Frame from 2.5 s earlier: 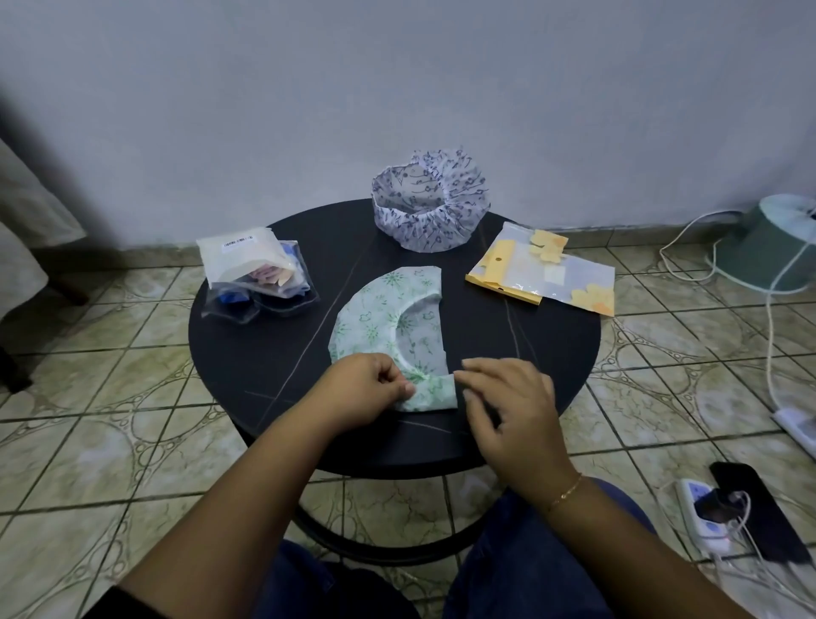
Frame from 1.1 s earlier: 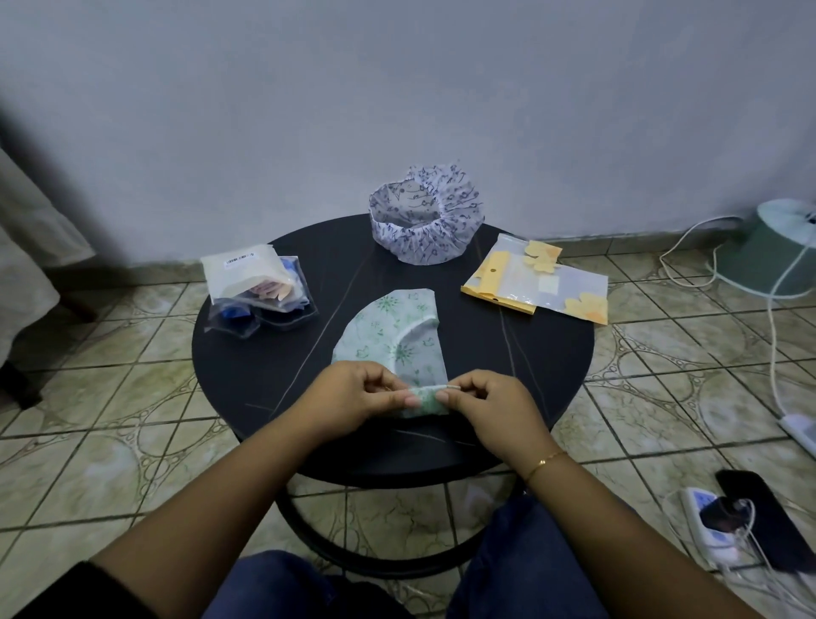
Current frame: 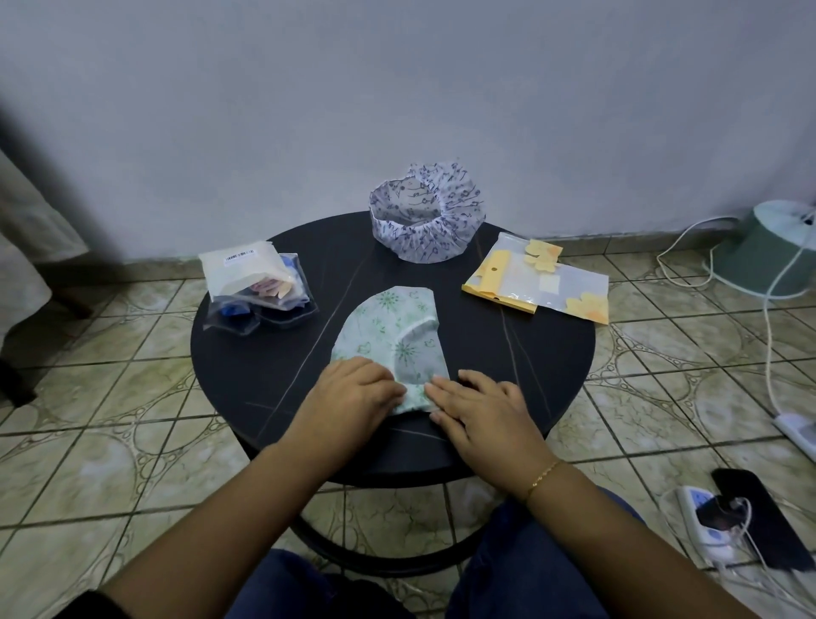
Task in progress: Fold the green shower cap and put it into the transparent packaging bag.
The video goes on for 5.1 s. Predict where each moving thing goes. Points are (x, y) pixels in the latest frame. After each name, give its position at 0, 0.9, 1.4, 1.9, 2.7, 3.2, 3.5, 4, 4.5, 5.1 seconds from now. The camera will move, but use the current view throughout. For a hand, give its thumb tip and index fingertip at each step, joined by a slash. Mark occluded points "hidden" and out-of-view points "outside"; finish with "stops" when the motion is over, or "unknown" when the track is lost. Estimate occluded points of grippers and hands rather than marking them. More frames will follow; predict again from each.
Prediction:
green floral shower cap: (390, 342) (396, 359) (394, 360) (395, 357) (409, 363) (410, 362) (418, 365) (419, 359) (422, 370) (416, 358)
left hand: (406, 399)/(400, 401) (396, 377)/(377, 390) (390, 373)/(375, 391) (415, 431)/(394, 400) (403, 383)/(372, 386) (404, 377)/(376, 382) (413, 401)/(398, 387) (410, 383)/(395, 384) (404, 384)/(405, 380) (416, 360)/(400, 353)
right hand: (430, 403)/(418, 375) (442, 378)/(439, 386) (433, 370)/(438, 378) (440, 401)/(420, 371) (439, 370)/(441, 376) (445, 371)/(444, 361) (448, 386)/(430, 376) (449, 374)/(446, 368) (439, 358)/(441, 354) (428, 350)/(427, 360)

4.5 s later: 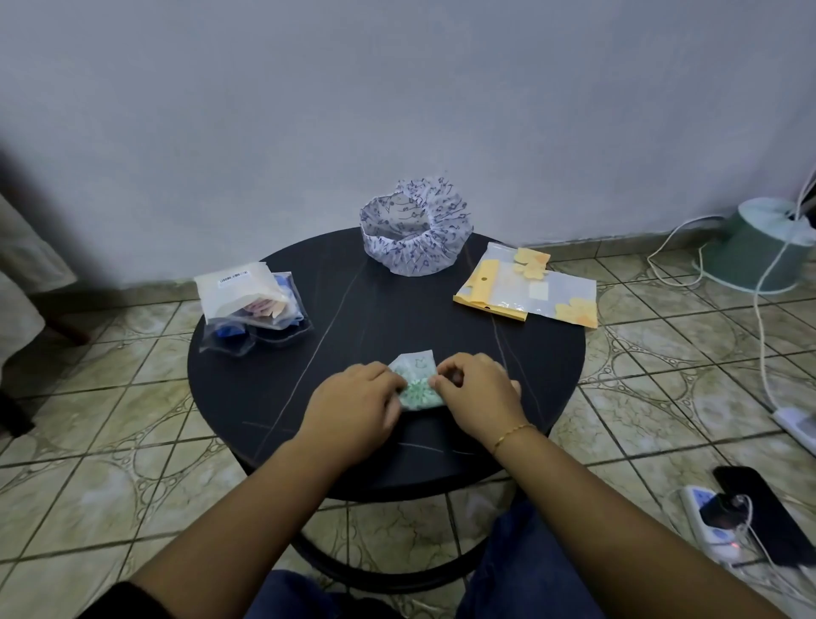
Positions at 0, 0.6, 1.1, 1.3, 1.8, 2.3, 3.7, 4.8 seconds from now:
green floral shower cap: (416, 382) (409, 371) (393, 367) (329, 374) (328, 375) (374, 373) (386, 374) (390, 374)
left hand: (398, 397)/(400, 393) (409, 373)/(393, 366) (392, 390)/(393, 334) (395, 385)/(395, 336) (395, 377)/(388, 336) (351, 391)/(342, 346) (371, 391)/(373, 353) (369, 394)/(361, 346)
right hand: (432, 369)/(434, 365) (421, 362)/(420, 372) (409, 344)/(414, 317) (396, 378)/(389, 336) (399, 369)/(395, 341) (404, 369)/(402, 344) (410, 378)/(404, 348) (422, 382)/(418, 349)

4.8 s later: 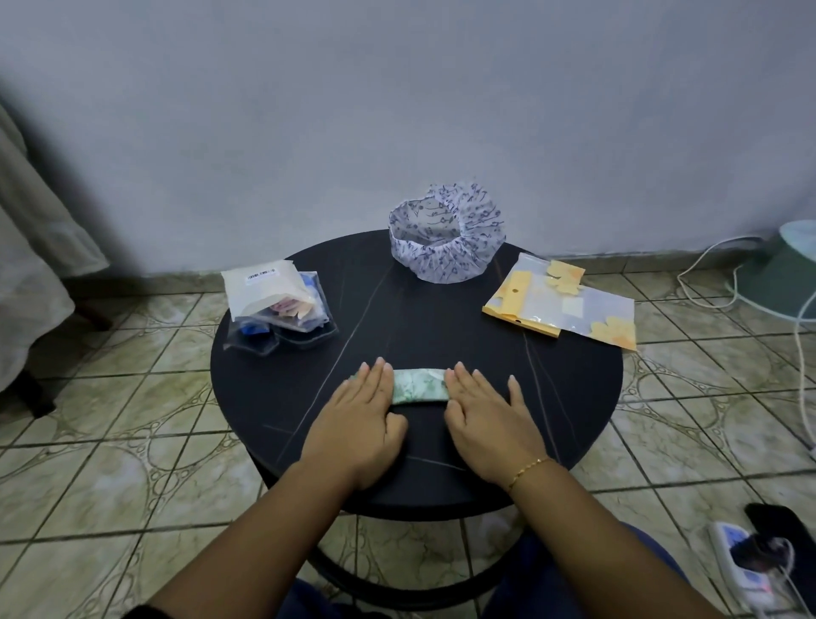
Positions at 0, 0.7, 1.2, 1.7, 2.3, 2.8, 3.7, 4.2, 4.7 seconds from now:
green floral shower cap: (418, 385) (443, 348) (550, 320) (656, 328) (648, 322) (640, 314) (524, 318) (489, 346) (444, 331)
transparent packaging bag with yellow header: (566, 305) (566, 305) (566, 305) (566, 305) (564, 306) (566, 289) (400, 290) (405, 364) (411, 374)
left hand: (397, 405)/(388, 354) (447, 368)/(439, 360) (515, 359)/(505, 339) (575, 346)/(584, 328) (585, 347)/(587, 319) (558, 304)/(565, 292) (440, 258)/(441, 267) (415, 347)/(401, 355) (380, 422)/(406, 406)
right hand: (451, 396)/(447, 361) (460, 380)/(459, 384) (547, 343)/(543, 332) (629, 344)/(630, 342) (623, 343)/(626, 339) (617, 336)/(626, 330) (516, 340)/(505, 333) (483, 365)/(473, 361) (441, 348)/(435, 348)

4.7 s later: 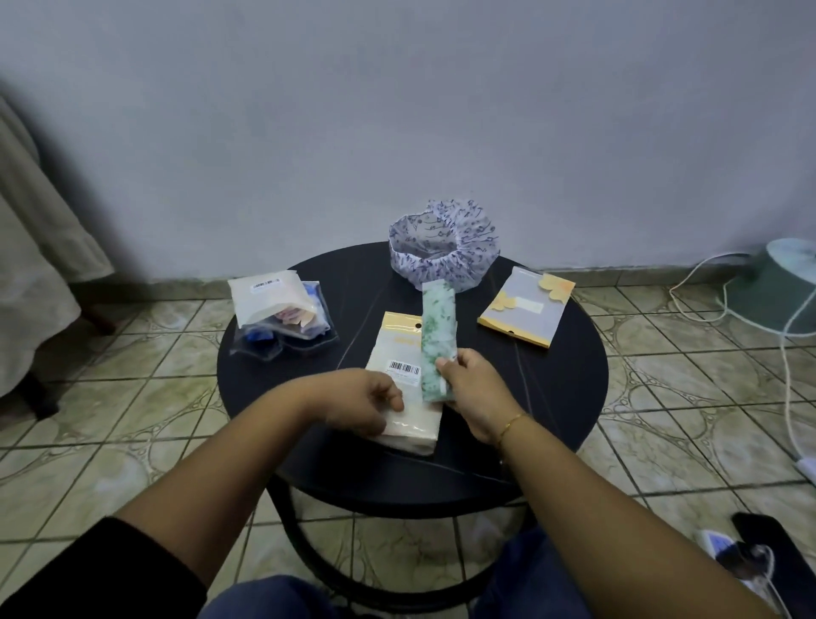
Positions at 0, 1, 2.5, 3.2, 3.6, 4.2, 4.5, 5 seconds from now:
green floral shower cap: (439, 340) (484, 438) hidden hidden hidden hidden hidden hidden
transparent packaging bag with yellow header: (407, 380) (395, 357) (408, 352) (409, 360) (410, 370) (415, 364) stops
left hand: (377, 425)/(401, 411) (435, 435)/(421, 379) (433, 444)/(434, 412) (389, 406)/(412, 393) (345, 426)/(379, 398) (376, 419)/(382, 415) (372, 405)/(376, 400) (372, 379)/(371, 397)
right hand: (436, 356)/(430, 356) (498, 427)/(477, 430) (451, 409)/(435, 363) (495, 387)/(470, 369) (462, 436)/(448, 393) (439, 423)/(434, 416) (447, 399)/(447, 415) (453, 380)/(451, 402)

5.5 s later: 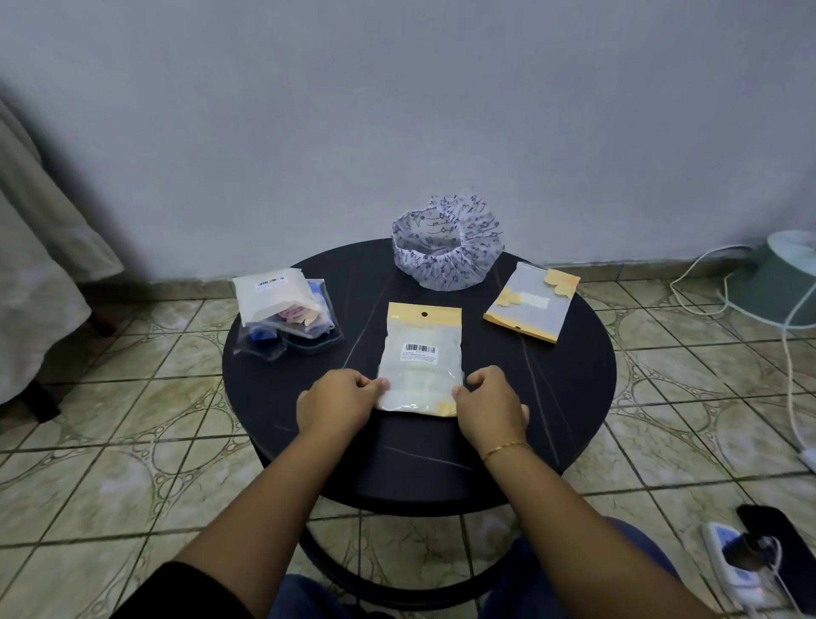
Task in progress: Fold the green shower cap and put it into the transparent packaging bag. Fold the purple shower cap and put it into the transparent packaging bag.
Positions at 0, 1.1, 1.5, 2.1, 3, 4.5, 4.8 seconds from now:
transparent packaging bag with yellow header: (421, 359) (394, 345) (383, 304) (366, 292) stops
purple patterned shower cap: (447, 244) (447, 244) (447, 244) (447, 244) (447, 244) (476, 350) (459, 369)
left hand: (383, 371)/(371, 395) (378, 354)/(367, 362) (375, 291)/(366, 299) (368, 276)/(357, 255) (462, 345)/(429, 316) (374, 310)/(410, 346) (401, 341)/(398, 373)
right hand: (463, 379)/(468, 379) (427, 355)/(431, 360) (422, 299)/(421, 302) (424, 308)/(421, 282) (463, 278)/(469, 248) (536, 354)/(520, 339) (521, 342)/(505, 346)

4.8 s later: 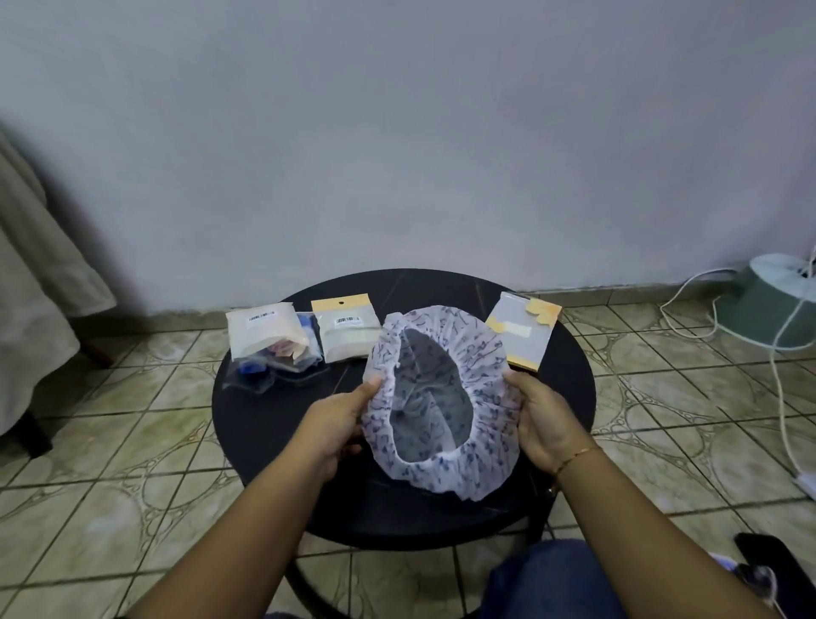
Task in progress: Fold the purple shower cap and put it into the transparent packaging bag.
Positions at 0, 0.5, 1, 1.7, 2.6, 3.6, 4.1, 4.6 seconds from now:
purple patterned shower cap: (441, 401) (415, 430) (414, 429) (433, 438) (419, 443) (420, 474) (426, 451) (408, 483)
left hand: (382, 375)/(380, 406) (316, 394)/(318, 405) (301, 417)/(298, 432) (345, 404)/(326, 445) (312, 420)/(311, 423) (362, 376)/(326, 393) (331, 399)/(312, 428) (345, 396)/(346, 393)
right hand: (499, 374)/(484, 378) (499, 403)/(503, 411) (503, 399)/(512, 418) (543, 404)/(533, 431) (529, 425)/(527, 428) (505, 410)/(497, 393) (524, 419)/(539, 404) (507, 413)/(495, 394)

